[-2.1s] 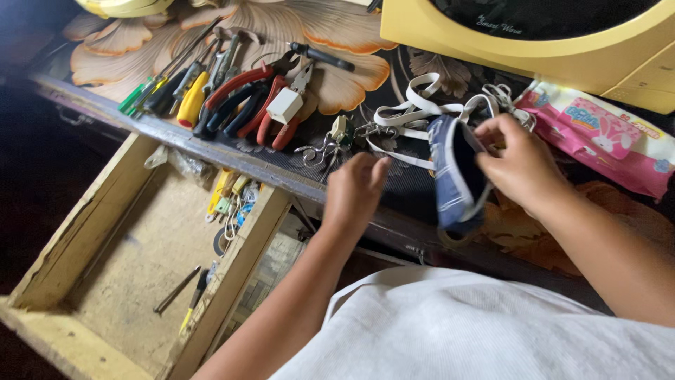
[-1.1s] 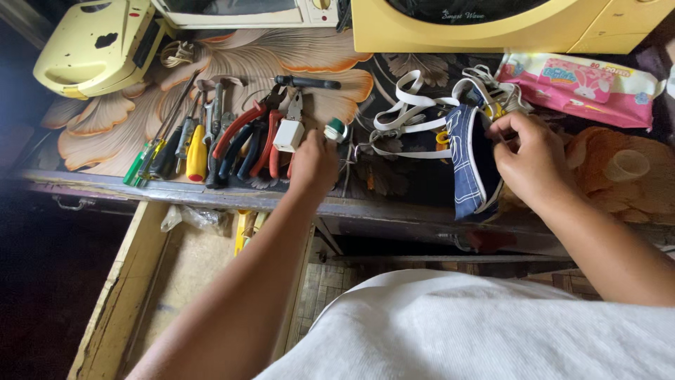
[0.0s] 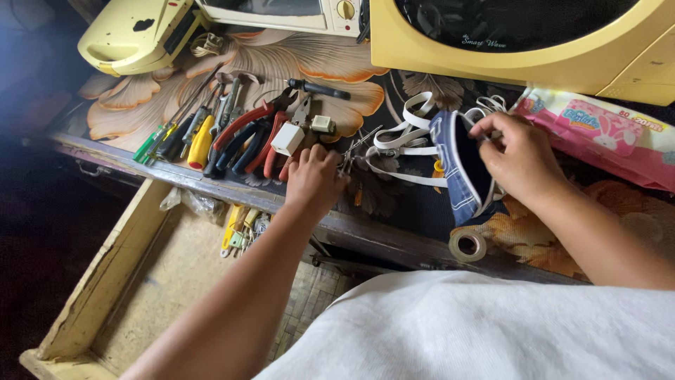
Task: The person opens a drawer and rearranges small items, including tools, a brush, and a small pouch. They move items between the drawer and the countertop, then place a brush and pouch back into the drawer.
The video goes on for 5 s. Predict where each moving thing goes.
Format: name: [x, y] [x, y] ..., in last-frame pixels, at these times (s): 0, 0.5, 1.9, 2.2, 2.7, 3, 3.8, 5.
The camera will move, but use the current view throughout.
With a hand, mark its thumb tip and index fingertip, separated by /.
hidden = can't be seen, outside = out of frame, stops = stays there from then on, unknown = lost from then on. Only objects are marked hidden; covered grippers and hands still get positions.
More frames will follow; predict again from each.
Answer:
blue denim zip pouch: [463, 166] [445, 177] [299, 208] [297, 213] [295, 216] [294, 219] [294, 221] [289, 227]
bunch of metal scissors and forceps: [347, 157] [326, 142] [190, 293] [204, 295] [194, 307] [199, 291] [206, 289] [217, 290]
left hand: [346, 180]/[335, 155] [320, 158]/[318, 153] [185, 315]/[184, 310] [198, 317]/[202, 311] [190, 313]/[189, 308] [201, 315]/[200, 309] [203, 305]/[205, 298] [210, 309]/[212, 294]
right hand: [482, 141]/[477, 133] [458, 152]/[451, 144] [315, 186]/[307, 186] [316, 191]/[305, 192] [311, 193]/[303, 194] [309, 194]/[301, 194] [307, 196]/[300, 194] [302, 200]/[292, 198]

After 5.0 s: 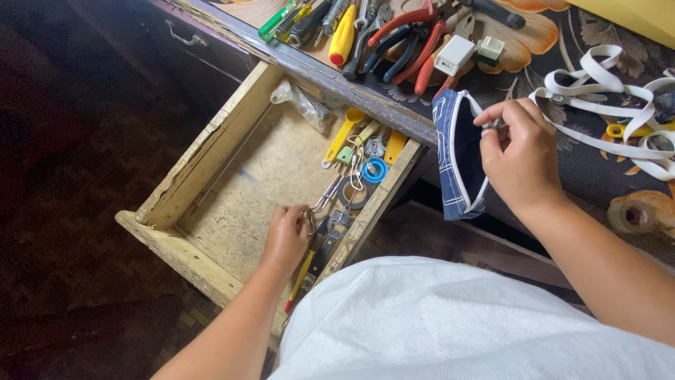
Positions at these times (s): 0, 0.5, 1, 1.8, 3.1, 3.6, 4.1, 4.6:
blue denim zip pouch: [461, 154] [465, 151] [495, 150] [541, 139] [565, 135] [582, 122] [574, 127] [577, 128]
bunch of metal scissors and forceps: [321, 205] [315, 224] stops
long flat white strap: [612, 102] [612, 102] [612, 102] [622, 89] [606, 103] outside stops
small silver wrench: hidden hidden hidden hidden hidden outside [652, 115] [614, 120]
left hand: [304, 222]/[306, 208] [300, 209]/[290, 191] [483, 142]/[463, 121] [541, 124]/[507, 98] [569, 128]/[523, 96] [593, 116]/[535, 83] [577, 117]/[525, 91] [577, 120]/[527, 93]
right hand: [491, 128]/[482, 122] [496, 126]/[488, 122] [524, 136]/[524, 124] [619, 126]/[618, 120] [586, 98]/[581, 89] outside/[665, 81] [618, 120]/[628, 120] [624, 110]/[611, 103]

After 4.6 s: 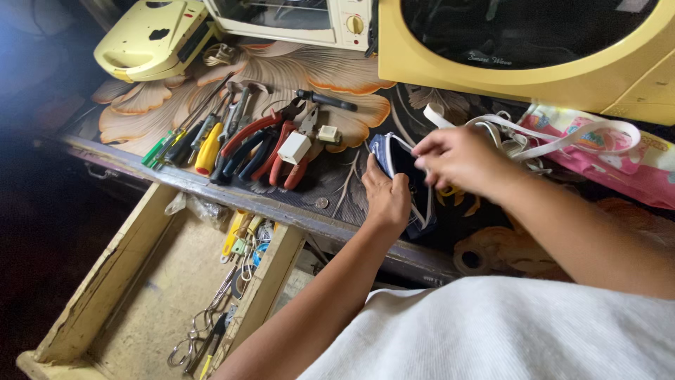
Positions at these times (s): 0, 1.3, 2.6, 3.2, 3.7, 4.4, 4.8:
coiled white cable: hidden [512, 174] [514, 167] [535, 152] [535, 149] [527, 165] [553, 155]
left hand: [401, 176]/[367, 157] [403, 179]/[369, 155] [402, 179]/[369, 154] [400, 184]/[375, 155] [393, 182]/[372, 162] [380, 206]/[359, 174] [366, 196]/[371, 173]
right hand: [423, 163]/[419, 157] [498, 203]/[492, 154] [527, 164]/[512, 152] [552, 134]/[549, 120] [555, 138]/[555, 123] [516, 155]/[512, 148] [474, 175]/[467, 152]

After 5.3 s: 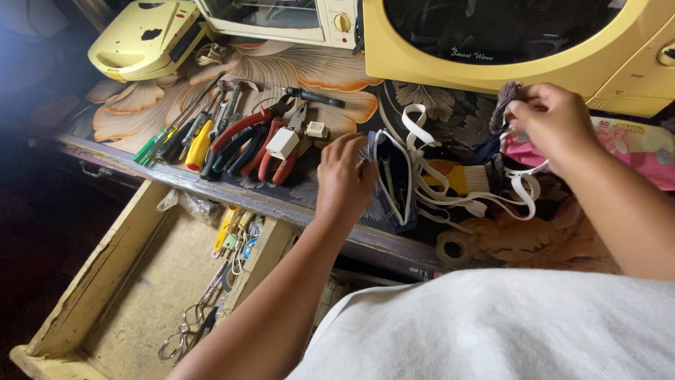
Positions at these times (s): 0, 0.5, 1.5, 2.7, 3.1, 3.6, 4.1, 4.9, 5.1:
blue denim zip pouch: [392, 179] [399, 187] [478, 193] stops
long flat white strap: [448, 190] [440, 163] [582, 90] [488, 105] [472, 124] [504, 155] [511, 153] [534, 135] [534, 136]
left hand: [376, 164]/[367, 139] [412, 191]/[409, 142] [507, 107]/[505, 111] [381, 19]/[395, 33] [322, 51]/[337, 57] [506, 79]/[523, 107] [526, 75]/[541, 111] [523, 116]/[533, 155] [509, 126]/[509, 162]
right hand: [512, 107]/[514, 102] [469, 173]/[465, 168] outside/[664, 18] [602, 60]/[569, 64] [601, 113]/[577, 109] [584, 81]/[529, 107] [537, 118]/[521, 122] [575, 89]/[567, 91] [612, 87]/[597, 85]

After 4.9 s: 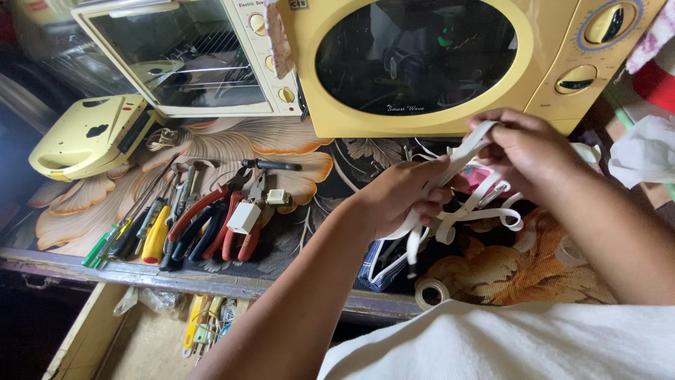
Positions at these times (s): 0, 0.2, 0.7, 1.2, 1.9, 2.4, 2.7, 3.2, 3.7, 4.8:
long flat white strap: [454, 174] [455, 173] [444, 195] [434, 211] [429, 165] [429, 147] [434, 158] [418, 155] [393, 151] [413, 154]
left hand: [444, 158]/[460, 189] [436, 167]/[443, 198] [424, 160]/[432, 184] [411, 134]/[417, 157] [415, 116]/[435, 117] [394, 114]/[418, 122] [425, 130]/[443, 155] [394, 115]/[411, 122] [343, 96]/[358, 95] [393, 150]/[401, 173]
right hand: [481, 128]/[477, 130] [511, 121]/[499, 121] [480, 158]/[479, 128] [452, 150]/[445, 162] [422, 154]/[410, 158] [433, 150]/[425, 173] [438, 152]/[430, 167] [424, 169]/[413, 190] [433, 176]/[440, 203] [459, 159]/[451, 150]

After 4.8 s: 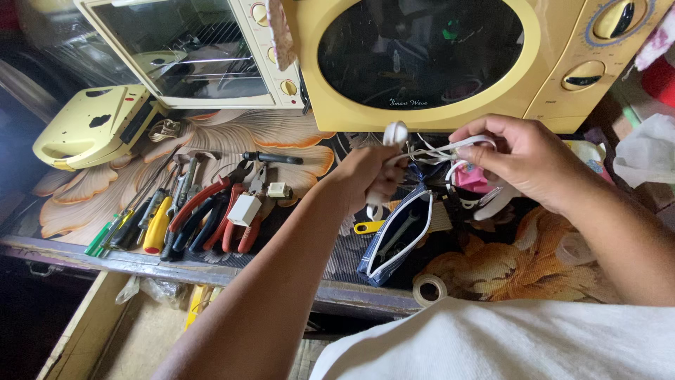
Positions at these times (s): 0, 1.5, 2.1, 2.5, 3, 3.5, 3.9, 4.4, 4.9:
long flat white strap: [417, 148] [423, 112] [385, 154] [401, 176] [438, 161] [429, 158] [416, 164] [428, 156] [398, 160]
left hand: [396, 143]/[404, 167] [424, 114]/[431, 118] [332, 95]/[343, 103] [367, 84]/[372, 86] [435, 142]/[418, 179] [442, 150]/[435, 168] [396, 115]/[426, 146] [445, 140]/[434, 166] [387, 121]/[398, 128]
right hand: [463, 153]/[455, 144] [453, 112]/[445, 100] [416, 181]/[415, 190] [406, 182]/[416, 212] [451, 128]/[441, 133] [453, 111]/[450, 104] [439, 134]/[426, 129] [449, 114]/[442, 107] [411, 174]/[409, 164]

